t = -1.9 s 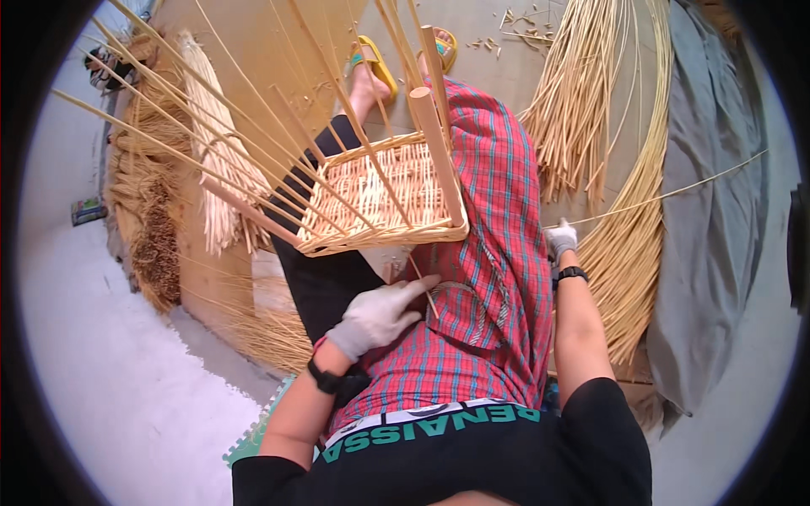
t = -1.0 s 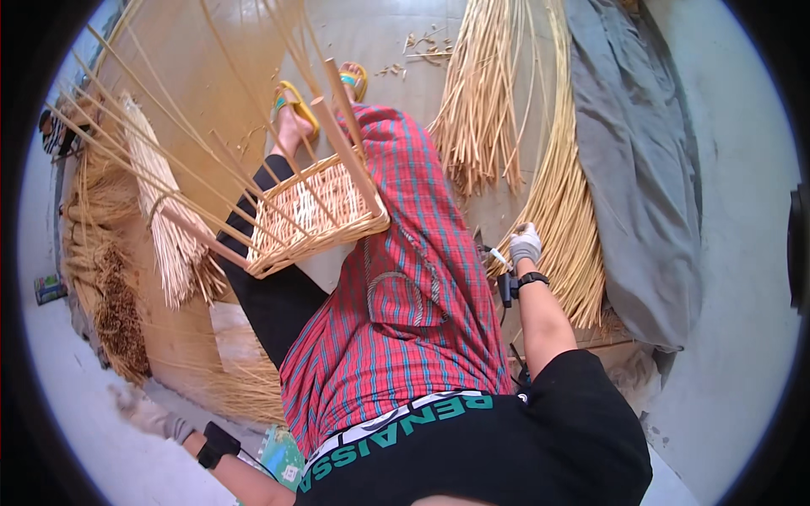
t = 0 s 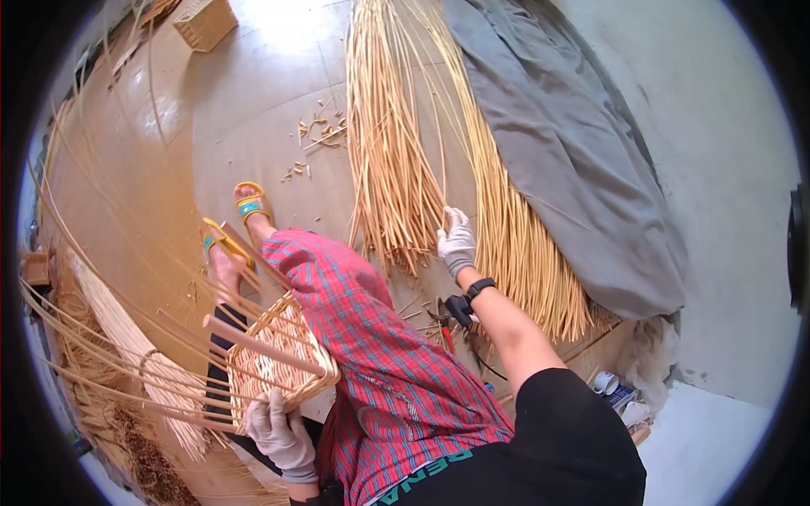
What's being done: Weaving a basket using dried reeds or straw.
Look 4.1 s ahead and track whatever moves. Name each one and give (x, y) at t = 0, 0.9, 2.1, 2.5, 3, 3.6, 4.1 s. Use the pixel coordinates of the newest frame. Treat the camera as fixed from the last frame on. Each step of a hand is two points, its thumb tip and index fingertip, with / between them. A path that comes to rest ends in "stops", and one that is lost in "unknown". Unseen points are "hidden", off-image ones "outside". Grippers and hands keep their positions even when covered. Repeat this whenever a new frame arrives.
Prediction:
partly woven basket with upright stakes: (278, 358) (192, 359) (202, 369) stops
handful of long reeds: hidden hidden hidden hidden (367, 141) (397, 171) (385, 174)
left hand: (292, 416)/(271, 395) (175, 380)/(160, 362) (353, 427)/(360, 437) (366, 391)/(382, 395) (366, 398)/(385, 401) (364, 392)/(382, 393) (361, 388)/(378, 393)
right hand: (441, 230)/(446, 209) (421, 205)/(428, 191) (415, 214)/(423, 194) (406, 204)/(418, 176) (367, 204)/(373, 177) (403, 233)/(414, 231) (396, 236)/(391, 231)

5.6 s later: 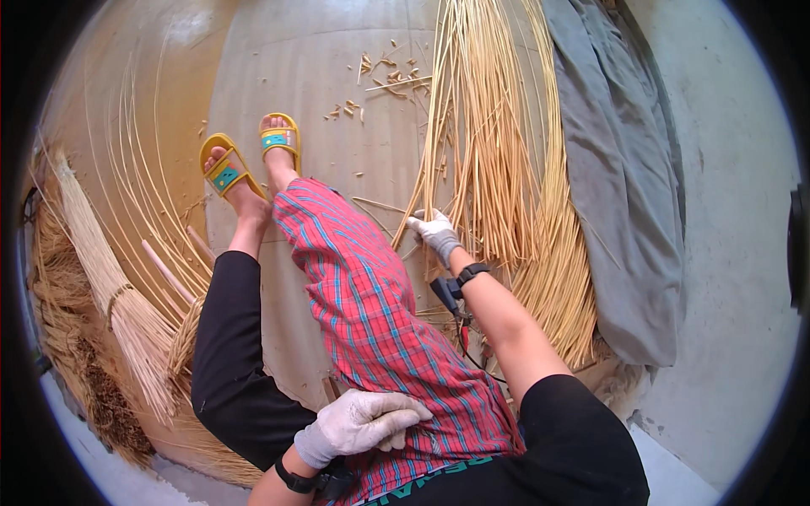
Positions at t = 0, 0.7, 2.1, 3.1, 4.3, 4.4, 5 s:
handful of long reeds: (430, 145) (432, 134) (458, 137) (479, 157) outside hidden (241, 267)
left hand: (410, 416)/(424, 416) (410, 416)/(427, 416) (414, 416)/(427, 415) (405, 394)/(417, 398) unknown
right hand: (406, 222)/(415, 216) (411, 213)/(445, 187) (455, 212)/(466, 206) (465, 209)/(451, 197) outside/(305, 473) (352, 486)/(323, 446) (340, 378)/(327, 352)

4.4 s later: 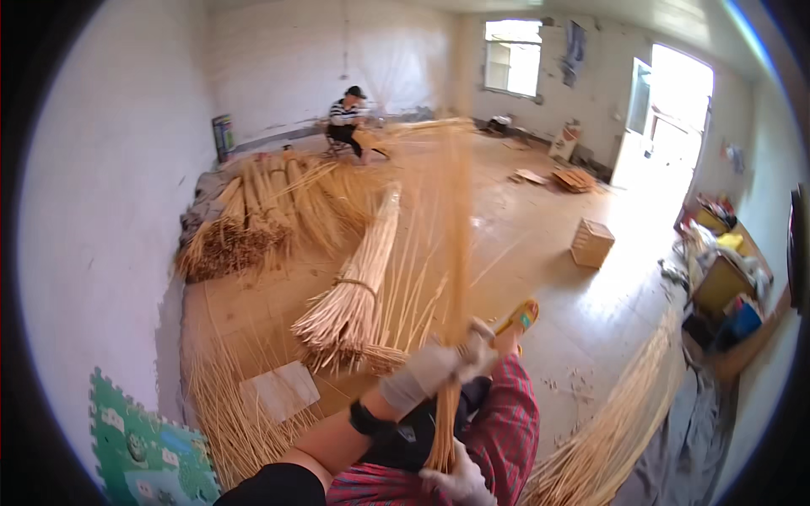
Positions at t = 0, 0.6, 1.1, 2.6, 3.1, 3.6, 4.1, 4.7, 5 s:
handful of long reeds: (457, 272) (480, 372) (477, 383) (475, 379) (476, 381) (477, 379) (475, 379) (495, 370) (505, 384)
left hand: (481, 344)/(487, 344) (472, 431)/(470, 438) (473, 433)/(469, 442) (472, 431)/(468, 441) (469, 430)/(470, 441) (470, 429)/(469, 444) (467, 430)/(468, 441) (472, 433)/(481, 426) (477, 435)/(481, 436)
right hand: (429, 470)/(448, 442) (439, 456)/(443, 444) (440, 458)/(437, 452) (439, 455)/(434, 454) (437, 454)/(433, 454) (438, 453)/(433, 453) (436, 453)/(431, 454) (519, 459)/(507, 453) (512, 485)/(509, 487)

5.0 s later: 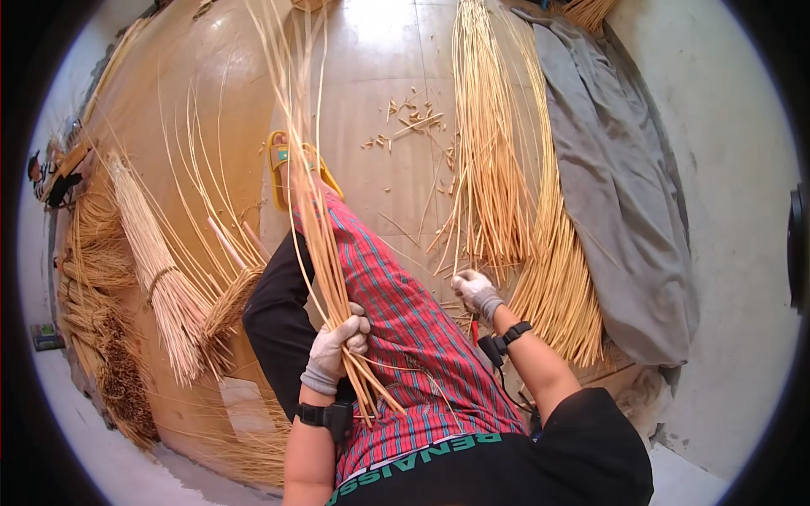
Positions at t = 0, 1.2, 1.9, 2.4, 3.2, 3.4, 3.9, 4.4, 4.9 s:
left hand: (351, 321)/(356, 313) (369, 295)/(370, 302) (371, 289)/(375, 295) (368, 289)/(373, 296) (368, 289)/(374, 298) (371, 289)/(376, 294) (370, 290)/(377, 293) (372, 290)/(376, 290) (360, 286)/(374, 297)
right hand: (453, 279)/(453, 280) (444, 229)/(438, 226) (375, 279)/(369, 278) (377, 277)/(370, 274) stops

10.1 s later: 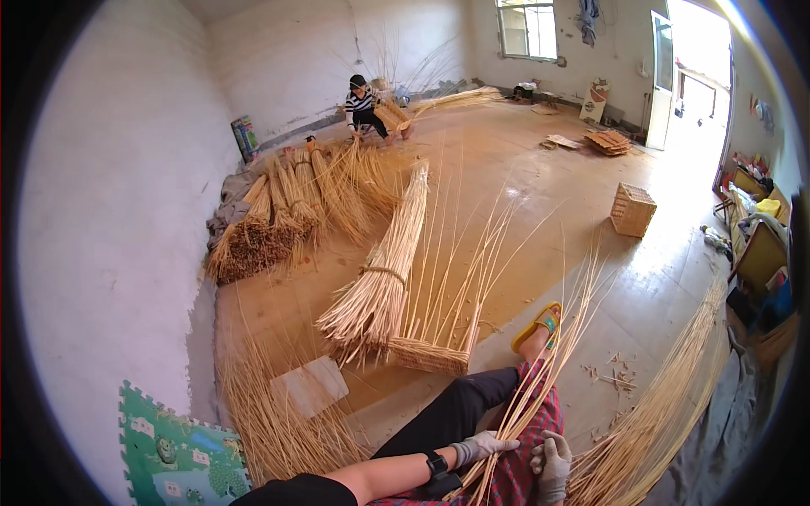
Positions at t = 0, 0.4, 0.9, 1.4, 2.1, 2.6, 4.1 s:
left hand: (519, 442)/(514, 446) (515, 447)/(510, 448) (517, 447)/(511, 449) (518, 444)/(512, 449) (518, 443)/(511, 449) (511, 446)/(499, 452) (499, 445)/(491, 447)
right hand: (551, 439)/(545, 436) (545, 440)/(542, 434) (548, 438)/(544, 432) (550, 440)/(544, 436) (671, 423)/(637, 376) (689, 456)/(677, 446) (568, 461)/(596, 464)

